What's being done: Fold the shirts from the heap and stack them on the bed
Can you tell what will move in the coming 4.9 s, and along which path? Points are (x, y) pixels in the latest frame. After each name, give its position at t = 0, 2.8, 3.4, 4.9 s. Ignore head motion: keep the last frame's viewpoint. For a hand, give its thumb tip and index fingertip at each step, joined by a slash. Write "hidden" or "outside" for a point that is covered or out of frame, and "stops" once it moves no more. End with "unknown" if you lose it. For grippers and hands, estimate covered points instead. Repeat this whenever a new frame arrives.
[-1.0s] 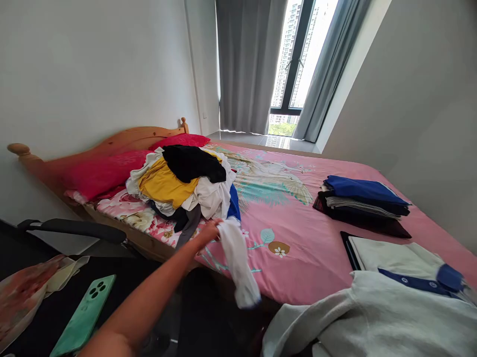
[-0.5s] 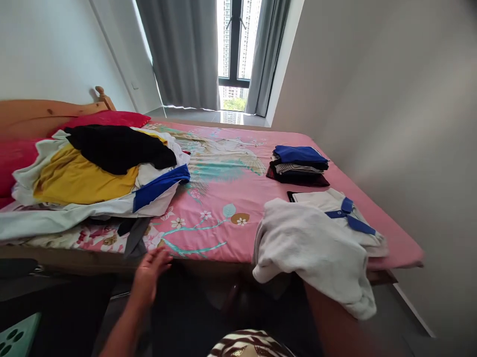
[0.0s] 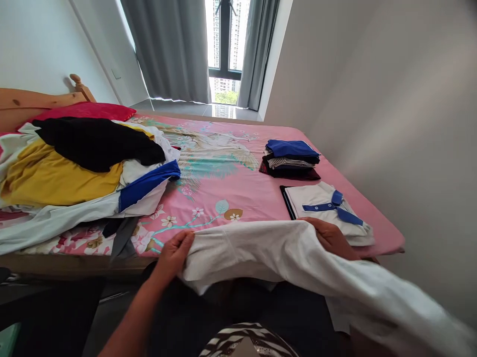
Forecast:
white long-sleeved shirt: (268, 253) (227, 239) (229, 235) (240, 241)
left hand: (198, 235)/(200, 238) (159, 210)/(159, 210) (196, 262)/(196, 263) (253, 288)/(255, 291)
right hand: (301, 226)/(292, 221) (316, 211)/(315, 211) (265, 262)/(259, 262) (287, 264)/(286, 263)

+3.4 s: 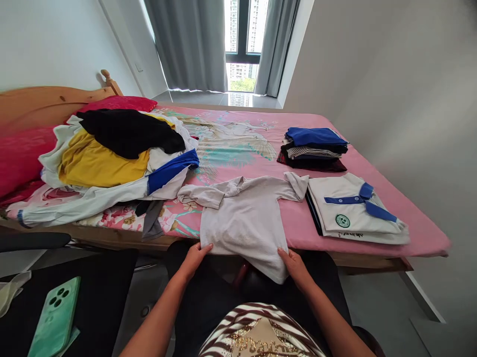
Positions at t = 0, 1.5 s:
white long-sleeved shirt: (244, 220) (256, 227)
left hand: (213, 243)/(213, 243) (268, 270)/(270, 273)
right hand: (279, 248)/(273, 247) (304, 251)/(302, 250)

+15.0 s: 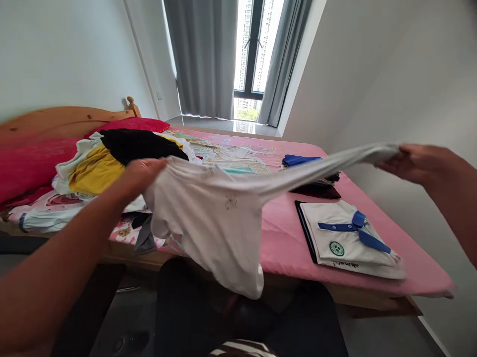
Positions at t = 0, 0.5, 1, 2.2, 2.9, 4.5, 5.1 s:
white long-sleeved shirt: (215, 223) (215, 219) (241, 228) (244, 232) (245, 230) (255, 258) (294, 312)
right hand: (403, 145)/(390, 147) (336, 175)/(333, 176) (308, 274)/(310, 276) (335, 282)/(335, 286) (297, 274)/(295, 271) (339, 273)/(331, 263) unknown

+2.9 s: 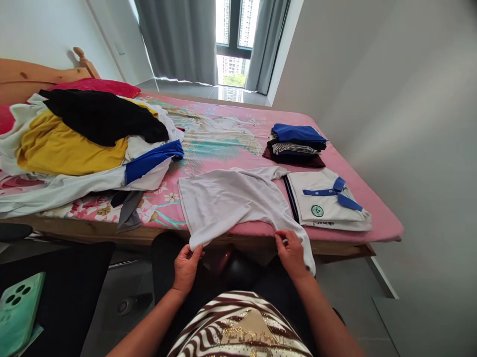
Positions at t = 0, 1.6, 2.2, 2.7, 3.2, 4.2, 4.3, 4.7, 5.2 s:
white long-sleeved shirt: (231, 201) (239, 226) (277, 270) (249, 224) (227, 164) (239, 189) (239, 187) (235, 188) (224, 186)
left hand: (203, 245)/(200, 246) (187, 264)/(181, 273) (148, 267)/(159, 239) (194, 167)/(192, 171) (189, 179)/(189, 179) (180, 228)/(185, 224) (180, 228)/(185, 224) (180, 227)/(184, 224) (154, 218)/(160, 213)
right hand: (280, 236)/(278, 233) (316, 231)/(310, 223) unknown

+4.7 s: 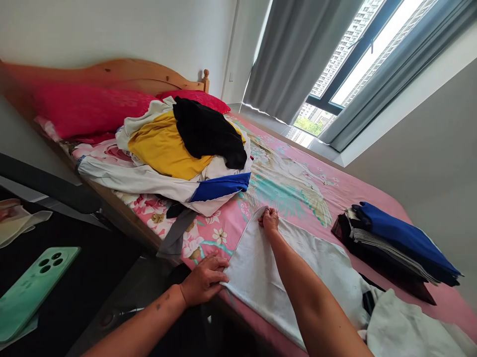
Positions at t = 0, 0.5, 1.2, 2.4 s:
white long-sleeved shirt: (309, 273) (291, 256) (288, 257) (297, 267)
left hand: (222, 284)/(229, 285) (201, 251)/(209, 247) (213, 244)/(212, 240) (318, 338)/(334, 348)
right hand: (267, 208)/(266, 207) (247, 204)/(249, 196) (378, 343)/(360, 317) (396, 346)/(384, 333)

